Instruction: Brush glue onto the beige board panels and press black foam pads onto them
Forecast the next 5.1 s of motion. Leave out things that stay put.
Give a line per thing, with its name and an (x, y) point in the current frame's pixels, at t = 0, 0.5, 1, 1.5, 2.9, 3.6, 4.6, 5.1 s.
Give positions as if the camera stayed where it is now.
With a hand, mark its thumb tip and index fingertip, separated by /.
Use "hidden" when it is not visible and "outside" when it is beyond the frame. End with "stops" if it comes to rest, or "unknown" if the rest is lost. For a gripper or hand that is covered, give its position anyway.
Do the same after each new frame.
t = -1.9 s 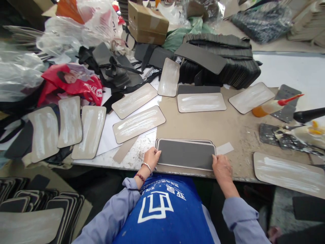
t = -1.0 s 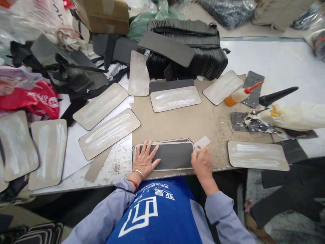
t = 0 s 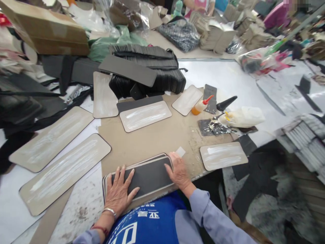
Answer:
black foam pad: (145, 178) (146, 188) (146, 188) (146, 188) hidden hidden hidden hidden
beige board panel: (223, 155) (223, 155) (217, 155) (146, 178) (135, 182) stops
black foam pad: (140, 103) (140, 103) (140, 103) (140, 103) (137, 101) (114, 195) (139, 178) (134, 181)
left hand: (135, 186)/(132, 171) (135, 183)/(137, 170) (133, 188)/(136, 176) (104, 192)/(119, 187) (102, 203)/(98, 198) (63, 199)/(79, 186) (105, 189)/(103, 197) unknown
right hand: (169, 166)/(170, 155) (205, 167)/(205, 169) (205, 163)/(206, 167) (120, 207)/(118, 207) (139, 99)/(140, 100) (125, 176)/(125, 171) (163, 165)/(168, 167) (164, 164)/(166, 164)

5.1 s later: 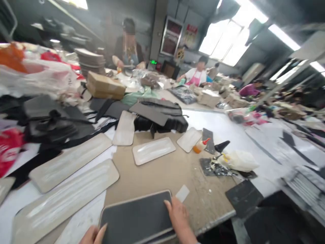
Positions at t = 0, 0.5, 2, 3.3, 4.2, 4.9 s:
black foam pad: (136, 218) (144, 204) (141, 214) (146, 209) (146, 212) (137, 212)
right hand: (170, 200)/(171, 201) (173, 201)/(173, 202) (172, 199)/(175, 203) (172, 199)/(174, 204) (178, 200)/(182, 208) (161, 203)/(161, 187)

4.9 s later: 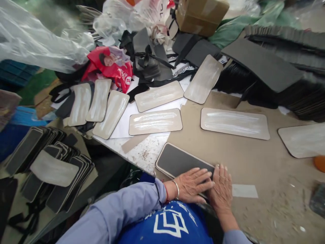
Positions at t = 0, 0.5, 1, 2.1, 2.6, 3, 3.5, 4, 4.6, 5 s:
beige board panel: (235, 123) (235, 123) (235, 123) (225, 126) (227, 126) (231, 133) (195, 175) (221, 154) (222, 152) (222, 152)
left hand: (204, 203)/(211, 182) (193, 175)/(190, 157) (169, 158)/(166, 145) (186, 138)/(186, 131) (192, 123)/(195, 124) (196, 128)/(196, 129) (163, 164)/(164, 165) (185, 144)/(187, 145) (175, 158)/(179, 152) (176, 155)/(179, 152)
right hand: (210, 178)/(219, 167) (209, 177)/(217, 166) (218, 177)/(226, 167) (262, 121)/(263, 123) unknown

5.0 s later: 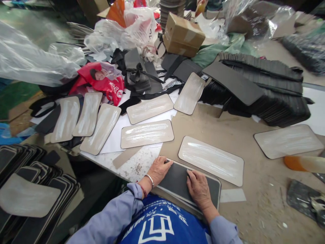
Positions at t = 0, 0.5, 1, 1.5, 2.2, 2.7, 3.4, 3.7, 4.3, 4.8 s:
left hand: (169, 166)/(172, 162) (166, 164)/(170, 162) (161, 161)/(166, 160) (151, 161)/(155, 158) (172, 181)/(171, 177) (172, 180)/(171, 178) (172, 182)/(171, 178) (169, 177)/(168, 173) (139, 151)/(135, 144) (141, 157)/(142, 152)
right hand: (189, 178)/(187, 171) (189, 179)/(187, 171) (190, 179)/(187, 171) (191, 178)/(188, 170) (170, 154)/(169, 155) (164, 153)/(168, 154) (163, 132)/(169, 135) (175, 133)/(179, 137) (172, 131)/(176, 133) (174, 144)/(175, 145)

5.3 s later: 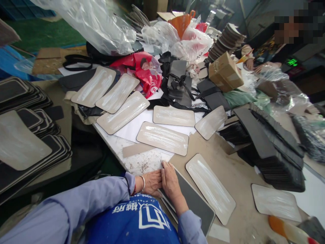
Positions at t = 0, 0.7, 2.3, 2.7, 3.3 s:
black foam pad: (255, 132) (255, 132) (264, 150) (298, 174) (250, 162)
black foam pad: hidden hidden (258, 149) (298, 172) (255, 163)
left hand: (164, 196)/(171, 187) (172, 181)/(179, 170) unknown
right hand: (164, 171)/(163, 162) (190, 184)/(187, 180) (293, 164)/(280, 165) outside/(299, 193) (276, 183)/(260, 182)

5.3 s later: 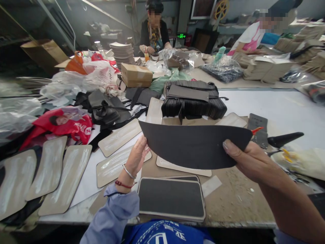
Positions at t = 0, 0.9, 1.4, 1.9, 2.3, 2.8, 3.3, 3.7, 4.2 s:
beige board panel: (184, 169) (184, 169) (184, 169) (184, 169) (184, 169) (184, 169) (184, 169) (184, 160) (171, 178)
black foam pad: (196, 146) (183, 159) (183, 159) (184, 159) (183, 159) (183, 159) (184, 160) (184, 159) (171, 176)
left hand: (145, 138)/(149, 133) (159, 157)/(158, 159) (160, 157)/(159, 159) (160, 157)/(159, 159) (160, 157)/(159, 159) (160, 157)/(159, 159) (160, 158)/(157, 154) (161, 158)/(158, 156) (142, 177)/(138, 179)
right hand: (225, 146)/(212, 146) (204, 160)/(207, 164) (207, 160)/(207, 163) (207, 160)/(207, 163) (207, 159)/(207, 162) (207, 160)/(207, 162) (207, 159)/(213, 160) (208, 159)/(210, 161) (200, 171)/(205, 175)

